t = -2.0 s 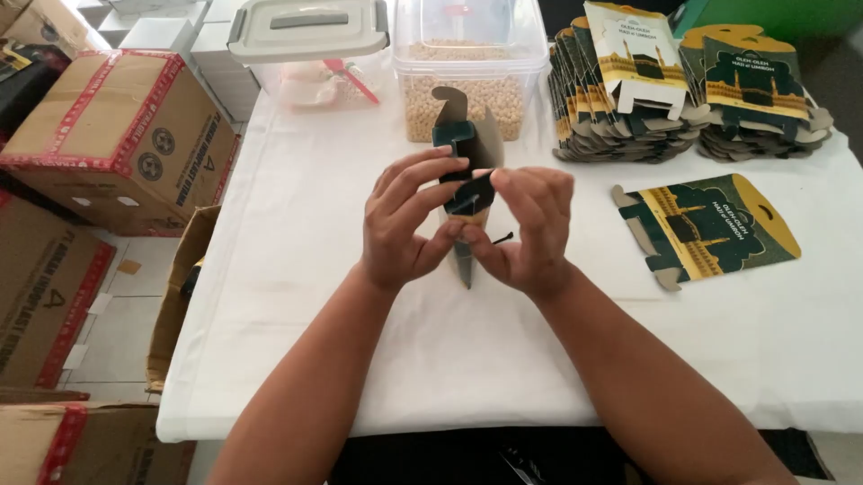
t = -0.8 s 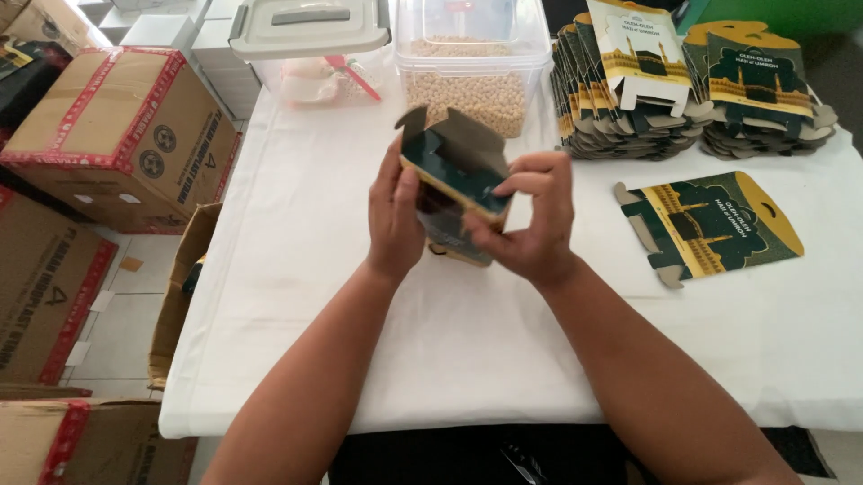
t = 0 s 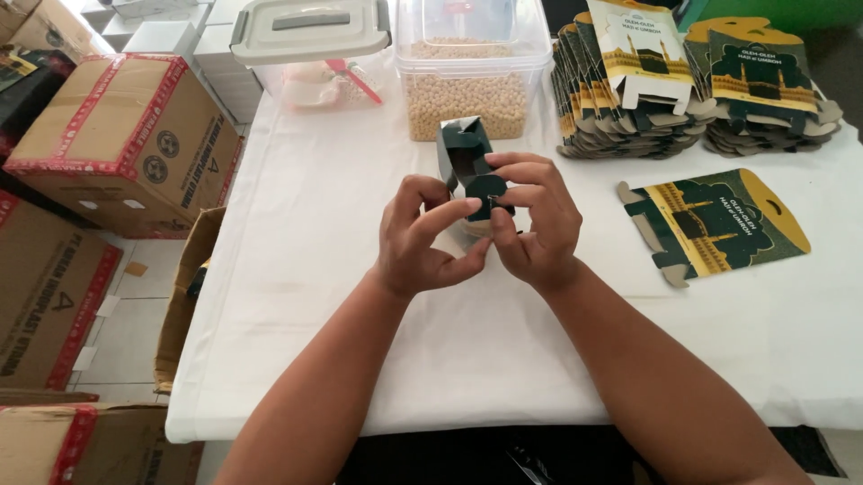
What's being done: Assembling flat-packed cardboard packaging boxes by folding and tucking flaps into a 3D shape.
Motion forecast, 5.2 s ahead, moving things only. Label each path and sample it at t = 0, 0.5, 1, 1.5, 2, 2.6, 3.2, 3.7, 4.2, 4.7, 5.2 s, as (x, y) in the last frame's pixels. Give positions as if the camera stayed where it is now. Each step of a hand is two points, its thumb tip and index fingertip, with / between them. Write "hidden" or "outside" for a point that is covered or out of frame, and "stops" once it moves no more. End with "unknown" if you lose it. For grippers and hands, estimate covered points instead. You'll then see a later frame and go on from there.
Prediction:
green and gold cardboard gift box: (472, 178) (466, 169) (470, 153) (470, 165) (473, 166) (474, 171) (456, 174) (443, 167) (452, 160) (446, 162) (479, 184)
left hand: (493, 235)/(472, 204) (469, 210)/(469, 204) (465, 187)/(431, 160) (444, 192)/(443, 183) (482, 202)/(468, 174) (467, 193)/(470, 159) (463, 200)/(464, 186) (457, 184)/(445, 176) (441, 171)/(429, 148) (426, 166)/(367, 123) (483, 246)/(467, 173)
right hand: (493, 212)/(493, 205) (483, 205)/(484, 200) (466, 248)/(456, 190) (490, 182)/(499, 168) (477, 179)/(488, 187) (486, 186)/(484, 155) (474, 186)/(473, 172) (464, 197)/(467, 156) (485, 176)/(494, 137) (462, 201)/(504, 149) (514, 221)/(495, 158)

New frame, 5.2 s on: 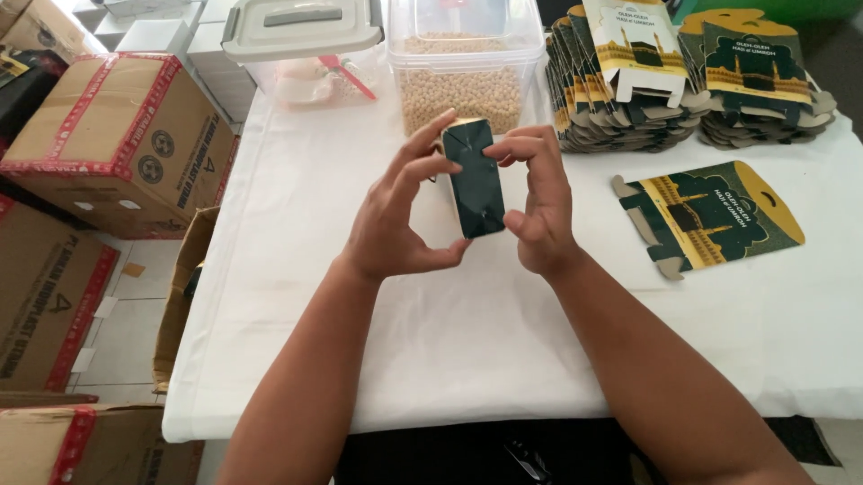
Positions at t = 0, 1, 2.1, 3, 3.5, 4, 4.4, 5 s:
green and gold cardboard gift box: (472, 178) (471, 178) (460, 187) (460, 109) (442, 168) (446, 167) (459, 184) (449, 187)
left hand: (477, 241)/(460, 167) (474, 232)/(453, 176) (458, 229)/(435, 169) (396, 141)/(394, 131) (479, 219)/(390, 103) (467, 199)/(397, 117) (478, 217)/(438, 132) (415, 184)/(404, 122)
right hand: (507, 214)/(489, 152) (485, 171)/(504, 122) (461, 214)/(482, 155) (489, 156)/(540, 105) (500, 166)/(475, 152) (511, 158)/(510, 142) (512, 173)/(498, 165) (485, 178)/(488, 166)

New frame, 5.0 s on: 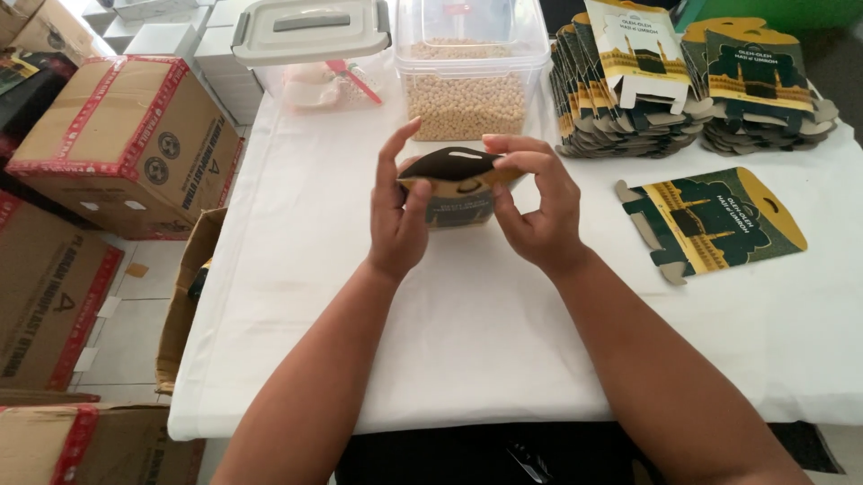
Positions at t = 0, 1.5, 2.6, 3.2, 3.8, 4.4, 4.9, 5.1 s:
green and gold cardboard gift box: (456, 189) (459, 195) (457, 193) (312, 163) (157, 266) hidden hidden hidden
green and gold cardboard gift box: (712, 222) (712, 222) (712, 222) (712, 222) (712, 222) (712, 222) (712, 222) (693, 227)
left hand: (422, 185)/(412, 125) (460, 200)/(430, 200) (397, 166)/(436, 169) (313, 204)/(258, 160) (107, 253)/(118, 261) (344, 155)/(332, 131) (455, 216)/(451, 199) (455, 213)/(453, 195)
right hand: (492, 181)/(495, 168) (480, 195)/(500, 191) (507, 171)/(503, 169) (455, 215)/(436, 194) (444, 233)/(429, 226) (442, 230)/(432, 218) (594, 192)/(604, 173) (705, 216)/(702, 167)

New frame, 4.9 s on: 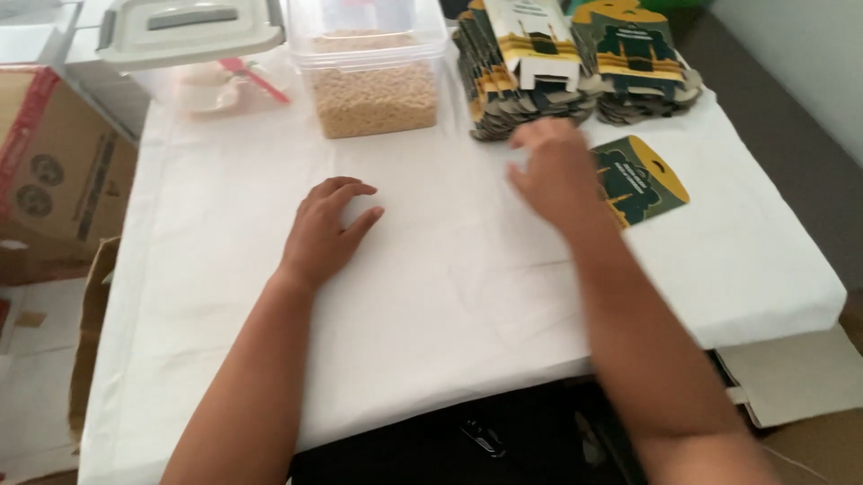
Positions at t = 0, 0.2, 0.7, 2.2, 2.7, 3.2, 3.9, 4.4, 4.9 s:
green and gold cardboard gift box: (626, 186) (600, 193) (578, 198) (366, 170) (376, 189) (375, 192) (375, 182) stops
left hand: (380, 209)/(374, 193) (379, 206)/(375, 189) (372, 198)/(374, 188) (391, 217)/(296, 133) (389, 246)/(350, 199) (335, 209)/(339, 177) (380, 242)/(383, 205) (373, 235)/(370, 206) (374, 235)/(370, 214)
right hand: (510, 170)/(517, 151) (608, 181)/(600, 136) (581, 173)/(587, 167) (392, 207)/(459, 131) (394, 212)/(384, 177) (430, 203)/(399, 173) (400, 234)/(396, 188) (392, 223)/(385, 196) (390, 229)/(395, 200)

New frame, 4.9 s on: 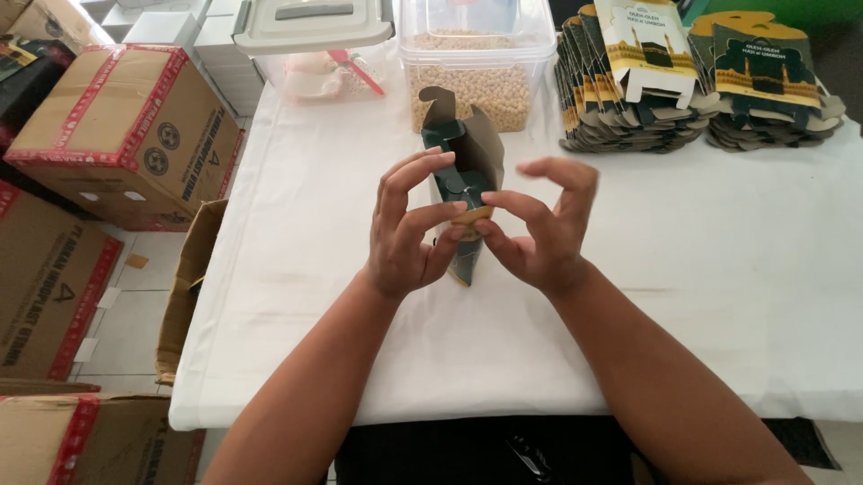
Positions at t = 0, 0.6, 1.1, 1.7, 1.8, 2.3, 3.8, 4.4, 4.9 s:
green and gold cardboard gift box: (464, 181) (466, 170) (493, 175) (472, 178) (469, 177) (460, 169) (474, 176) (458, 182) (458, 184)
left hand: (465, 231)/(465, 209) (419, 189)/(401, 134) (496, 240)/(475, 195) (473, 240)/(479, 224) (471, 234)/(479, 228) (473, 225)/(445, 201) (474, 214)/(453, 204) (450, 201)/(462, 181) (452, 204)/(465, 191)
right hand: (478, 227)/(488, 199) (498, 197)/(521, 166) (509, 184)/(492, 179) (493, 222)/(504, 207) (495, 223)/(497, 213) (483, 236)/(473, 207) (485, 188)/(494, 206) (482, 193)/(469, 163) (474, 196)/(475, 182)

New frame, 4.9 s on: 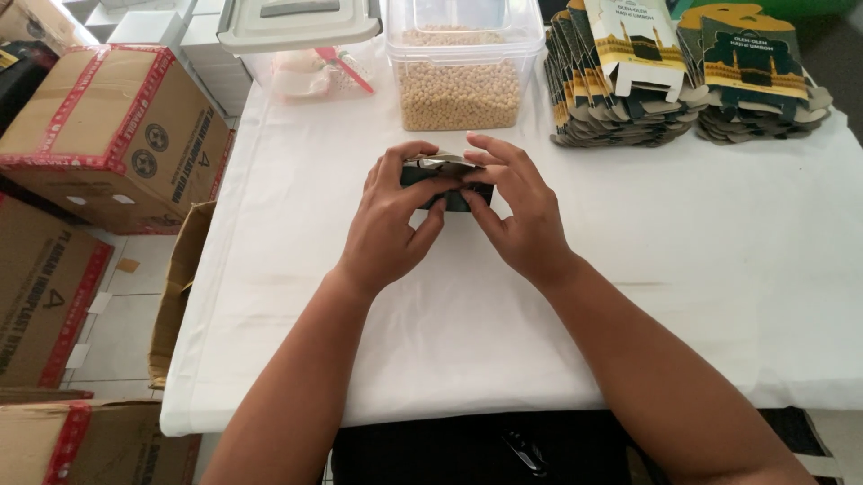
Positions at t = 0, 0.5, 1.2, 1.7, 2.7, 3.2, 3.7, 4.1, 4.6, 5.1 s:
green and gold cardboard gift box: (448, 181) (445, 181) (444, 161) (443, 162) (456, 193) (461, 189) (455, 175) (450, 175) (458, 201) (460, 197)
left hand: (442, 201)/(455, 188) (455, 209)/(451, 189) (440, 191)/(414, 152) (421, 184)/(356, 123) (483, 242)/(450, 157) (477, 233)/(445, 191) (483, 229)/(446, 168) (456, 235)/(395, 121) (450, 247)/(429, 164) (464, 230)/(438, 172)
right hand: (464, 193)/(464, 178) (465, 191)/(458, 173) (469, 186)/(478, 151) (467, 192)/(507, 139) (476, 223)/(474, 180) (467, 199)/(506, 210) (448, 237)/(495, 191) (462, 201)/(502, 166) (475, 233)/(484, 159) (466, 220)/(487, 176)

